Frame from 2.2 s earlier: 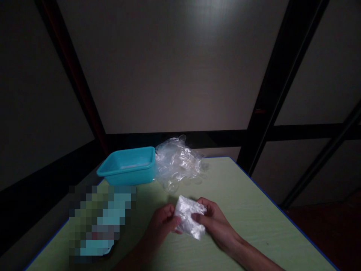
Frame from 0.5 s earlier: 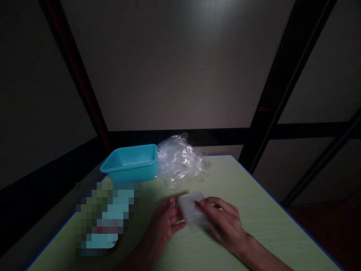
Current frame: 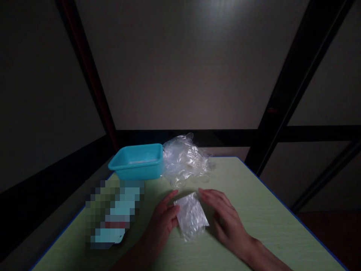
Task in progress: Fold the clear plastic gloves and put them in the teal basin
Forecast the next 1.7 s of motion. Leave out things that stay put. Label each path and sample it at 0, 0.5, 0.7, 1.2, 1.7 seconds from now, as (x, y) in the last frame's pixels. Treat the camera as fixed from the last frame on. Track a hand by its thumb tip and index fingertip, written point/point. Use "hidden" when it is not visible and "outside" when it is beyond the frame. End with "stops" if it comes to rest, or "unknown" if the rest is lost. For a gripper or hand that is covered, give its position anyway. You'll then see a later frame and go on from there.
folded clear plastic glove: (191, 216) (198, 228) (197, 231) (196, 228) (198, 223)
left hand: (183, 205)/(179, 192) (190, 216)/(184, 196) (188, 215)/(184, 196) (187, 208)/(181, 193) (194, 221)/(195, 212)
right hand: (209, 213)/(199, 198) (196, 210)/(196, 191) (195, 211)/(195, 193) (195, 213)/(194, 194) (199, 205)/(199, 191)

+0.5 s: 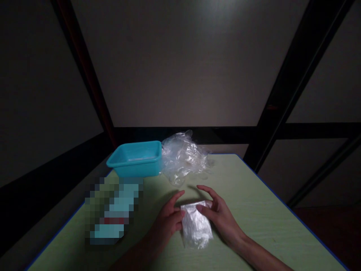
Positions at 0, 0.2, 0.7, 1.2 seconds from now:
left hand: (188, 211)/(183, 192) (187, 211)/(183, 192) (185, 204)/(180, 189) (193, 217)/(194, 208)

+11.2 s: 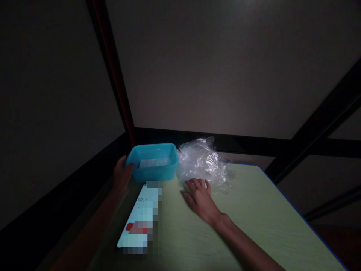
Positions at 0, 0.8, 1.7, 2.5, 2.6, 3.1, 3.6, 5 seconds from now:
clear plastic glove: hidden (199, 186) (224, 224) (225, 247) (225, 245) (224, 240) (223, 236) (222, 227)
right hand: (187, 194)/(183, 184) (210, 214)/(204, 209) (232, 230)/(222, 206) (237, 260)/(214, 211) (240, 259)/(217, 211) (242, 247)/(226, 208) (242, 239)/(227, 200) (253, 223)/(253, 188)

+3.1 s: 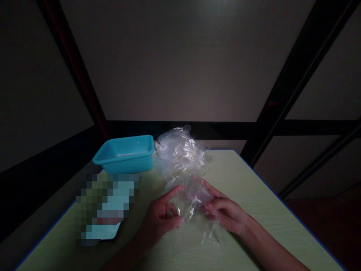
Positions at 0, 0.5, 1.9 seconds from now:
clear plastic glove: (193, 210) (193, 207) (192, 199)
left hand: (183, 218)/(181, 186) (182, 218)/(178, 182) (180, 211)/(172, 181)
right hand: (206, 210)/(196, 181) (209, 206)/(197, 176) (216, 188)/(218, 159)

